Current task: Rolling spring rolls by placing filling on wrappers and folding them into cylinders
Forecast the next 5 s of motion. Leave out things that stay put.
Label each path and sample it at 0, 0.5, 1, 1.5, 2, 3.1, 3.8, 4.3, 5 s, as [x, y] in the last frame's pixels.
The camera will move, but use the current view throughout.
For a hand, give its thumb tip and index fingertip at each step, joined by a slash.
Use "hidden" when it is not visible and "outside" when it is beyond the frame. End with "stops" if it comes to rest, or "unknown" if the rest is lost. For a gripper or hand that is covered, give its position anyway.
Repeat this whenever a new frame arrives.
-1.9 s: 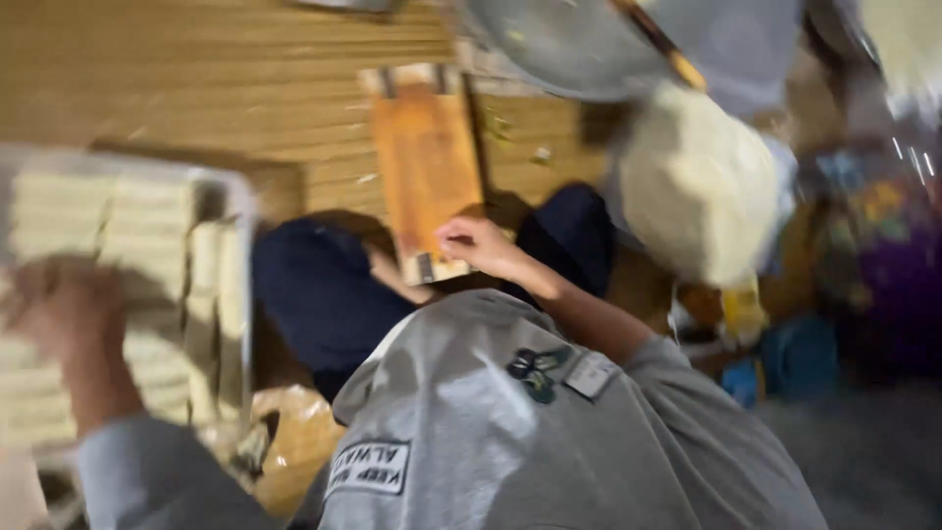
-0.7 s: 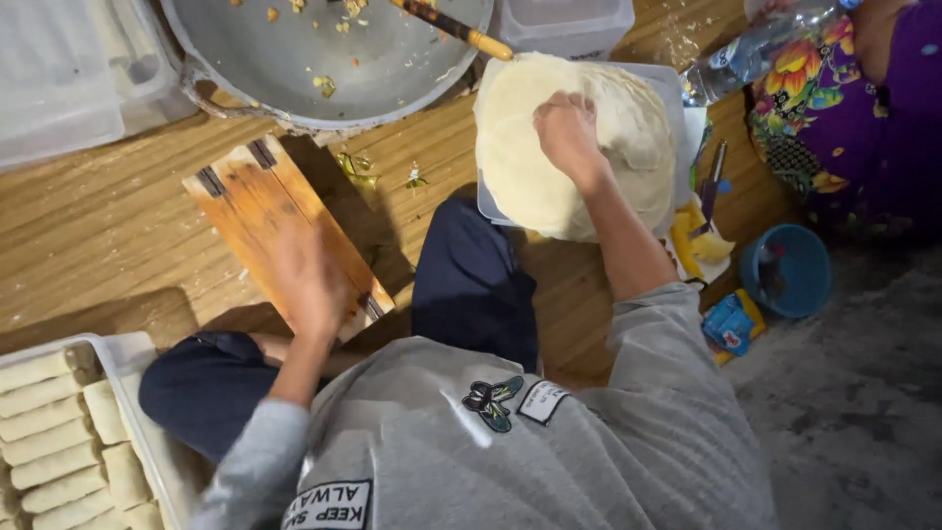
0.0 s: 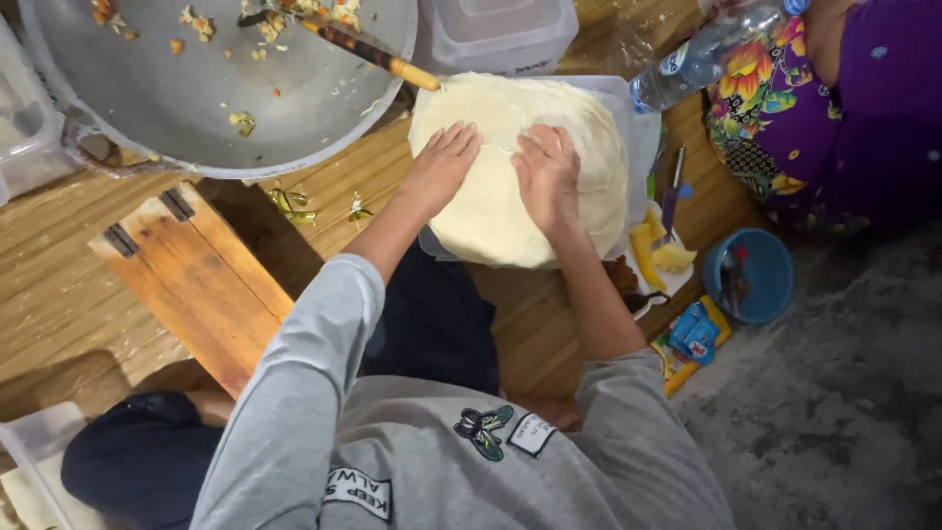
thin round spring roll wrapper: hidden hidden hidden hidden [465, 145] [419, 372] [250, 345] [276, 324] [243, 364]
left hand: [461, 163]/[479, 139] [473, 154]/[488, 139] [477, 152]/[484, 154] [476, 158]/[469, 157] [469, 187]/[473, 183] [399, 340]/[392, 352] [152, 349]/[166, 328] [261, 394]/[292, 383] [218, 371]/[217, 359]
right hand: [512, 159]/[516, 141] [505, 161]/[507, 152] [499, 162]/[503, 148] [497, 162]/[499, 159] [487, 182]/[485, 172] [449, 314]/[449, 326] [303, 261]/[259, 303] [258, 261]/[249, 276] [272, 363]/[255, 331]

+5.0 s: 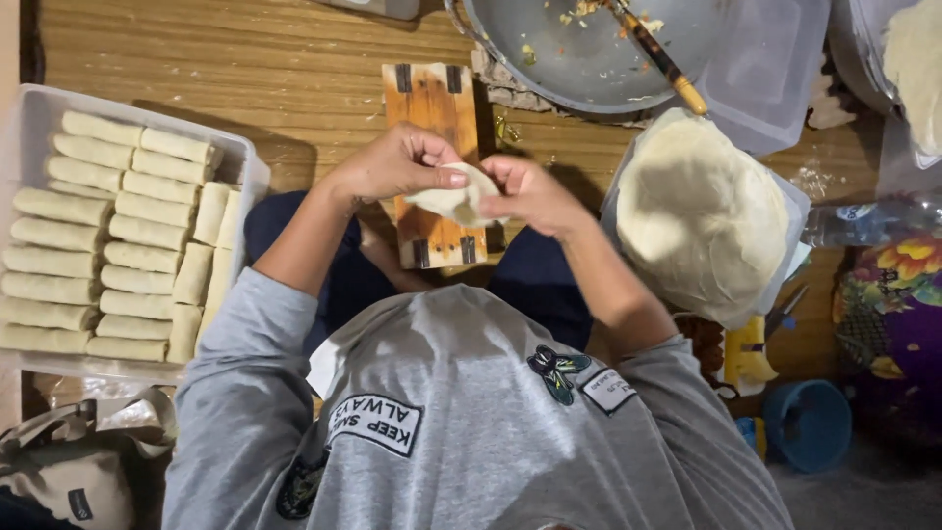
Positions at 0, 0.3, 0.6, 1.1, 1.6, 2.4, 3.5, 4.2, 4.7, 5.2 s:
thin round spring roll wrapper: [461, 196] [444, 216] [450, 189] [432, 179] [413, 145] [423, 130] [415, 182] [437, 178] stops
metal spatula with wooden handle: [630, 24] [630, 24] [630, 24] [630, 24] [630, 24] [630, 24] [630, 24] [636, 23] [613, 28] [561, 39]
left hand: [460, 184]/[458, 176] [436, 212]/[435, 196] [419, 202]/[410, 191] [395, 169]/[402, 170] [382, 186]/[401, 162] [397, 136]/[401, 118] [411, 247]/[397, 197] [403, 227]/[377, 180] [409, 222]/[391, 185] [530, 111]/[519, 139]
right hand: [473, 212]/[471, 181] [463, 243]/[465, 215] [501, 197]/[491, 187] [482, 181]/[470, 166] [455, 178]/[442, 164] [464, 129]/[448, 119] [451, 257]/[445, 208] [659, 52]/[659, 42] [616, 70]/[624, 55] [537, 71]/[523, 77]

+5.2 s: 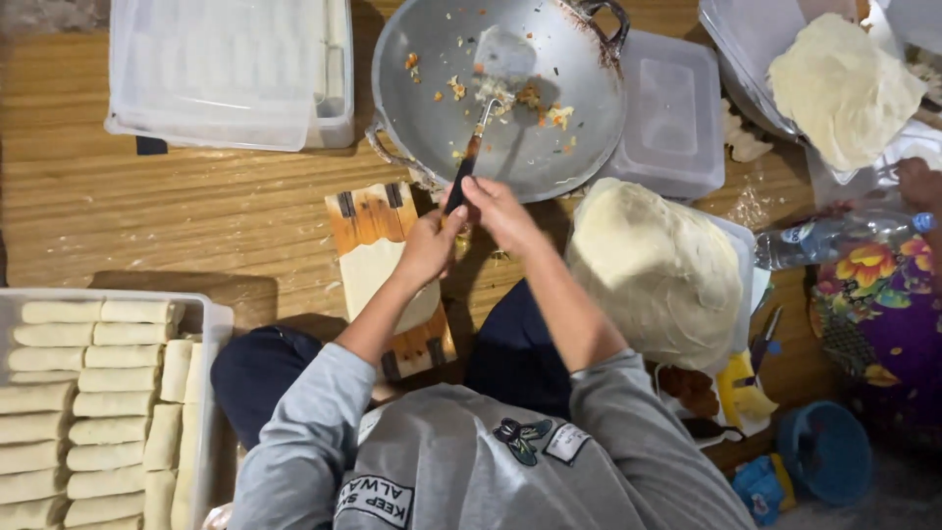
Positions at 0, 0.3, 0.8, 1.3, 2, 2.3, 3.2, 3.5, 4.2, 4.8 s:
metal spatula with wooden handle: [473, 147] [471, 153] [468, 151] [451, 140] [435, 166] [440, 166] [439, 158] [449, 153] [445, 151] [421, 125]
left hand: [460, 210]/[459, 232] [439, 224]/[418, 241] [433, 229]/[413, 245] [423, 210]/[409, 230] [396, 225]/[372, 218] [399, 232]/[373, 232] [391, 220]/[370, 208] [394, 210]/[375, 203] [383, 195]/[369, 182] [400, 212]/[388, 203]
right hand: [458, 176]/[449, 182] [509, 123]/[480, 80] [508, 122]/[480, 104] [516, 142]/[512, 140] [517, 131]/[483, 99] [504, 147]/[472, 123] [531, 118]/[534, 131] [487, 106]/[482, 100] [486, 127]/[493, 118] [477, 136]/[493, 117]

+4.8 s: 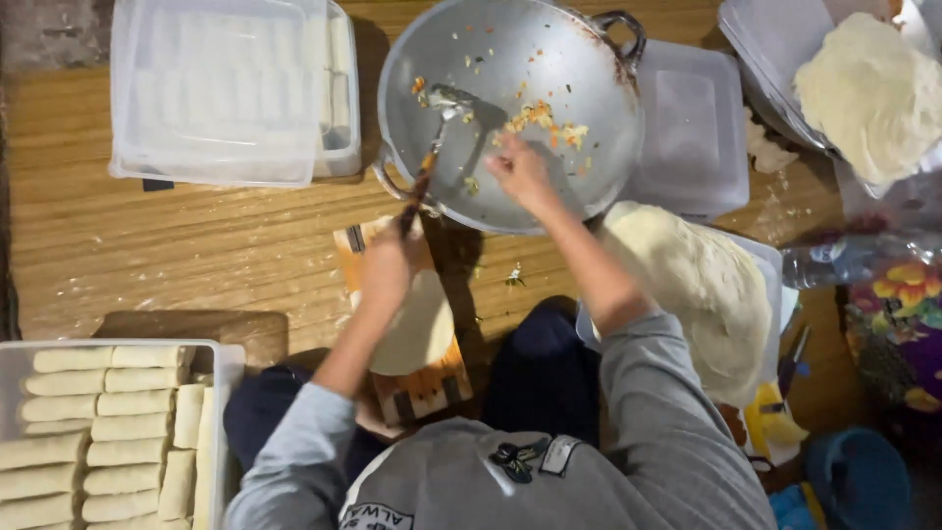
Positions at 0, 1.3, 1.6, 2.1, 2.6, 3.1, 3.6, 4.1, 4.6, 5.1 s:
metal spatula with wooden handle: [428, 162] [541, 96] [560, 181] [537, 95] [602, 201] [545, 116] [614, 211] [516, 156] [557, 113] [621, 215]
left hand: [414, 240]/[403, 231] [414, 183]/[393, 182] [412, 186]/[387, 179] [410, 183]/[390, 182] [410, 190]/[387, 184] [409, 192]/[384, 183] [406, 193]/[374, 182] [408, 199]/[375, 185] [402, 195]/[381, 186] [402, 196]/[368, 184]
right hand: [488, 161]/[504, 142] [520, 93]/[518, 72] [550, 181]/[551, 178] [522, 93]/[523, 61] [593, 204]/[596, 204] [535, 108]/[534, 94] [604, 211]/[605, 199] [497, 150]/[493, 143] [549, 101]/[546, 81] [600, 201]/[607, 206]

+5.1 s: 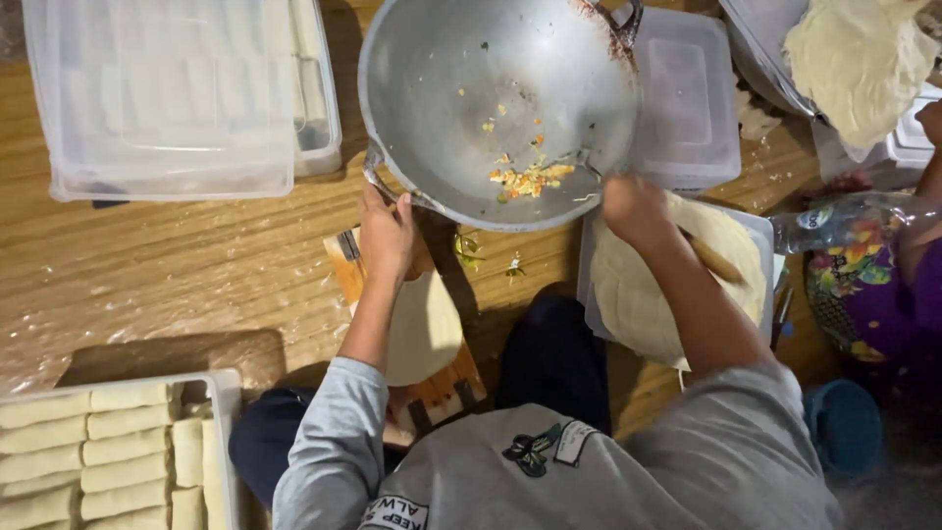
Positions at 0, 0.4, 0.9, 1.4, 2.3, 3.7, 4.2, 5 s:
metal spatula with wooden handle: [624, 194] [587, 193] [487, 208] [447, 208] [405, 142] [416, 160] hidden hidden
portion of vegetable filling: hidden hidden hidden hidden hidden [500, 154] [409, 314] [404, 347]
left hand: [409, 197]/[370, 185] [420, 229]/[401, 219] [488, 260]/[493, 276] [433, 270]/[434, 275] [384, 196]/[368, 175] [366, 395]/[348, 374] [379, 387]/[372, 374] [406, 363]/[389, 344]
right hand: [609, 186]/[615, 190] [584, 193]/[587, 198] [488, 190]/[475, 202] [516, 118]/[513, 111] [513, 128]/[500, 103] [511, 159]/[501, 149] [414, 315]/[395, 310] [413, 342]/[412, 347]

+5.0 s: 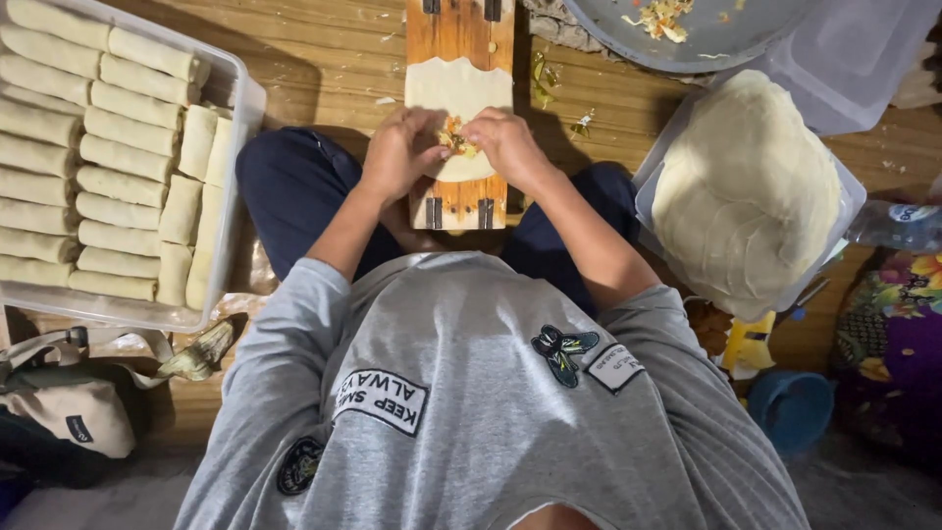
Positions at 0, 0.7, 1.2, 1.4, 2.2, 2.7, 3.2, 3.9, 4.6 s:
left hand: [450, 157]/[441, 126] [456, 162]/[459, 136] [460, 168]/[463, 135] [449, 163]/[453, 123] [427, 136]/[424, 138] [445, 191]/[441, 190] [448, 193]/[447, 184] [444, 184]/[449, 179] [458, 192]/[459, 183]
right hand: [469, 136]/[465, 141] [477, 158]/[477, 145] [495, 134]/[496, 117] [703, 28]/[683, 11] [469, 144]/[466, 142] [441, 124]/[444, 124] [446, 145]/[451, 141] [468, 141]/[460, 131] [599, 7]/outside

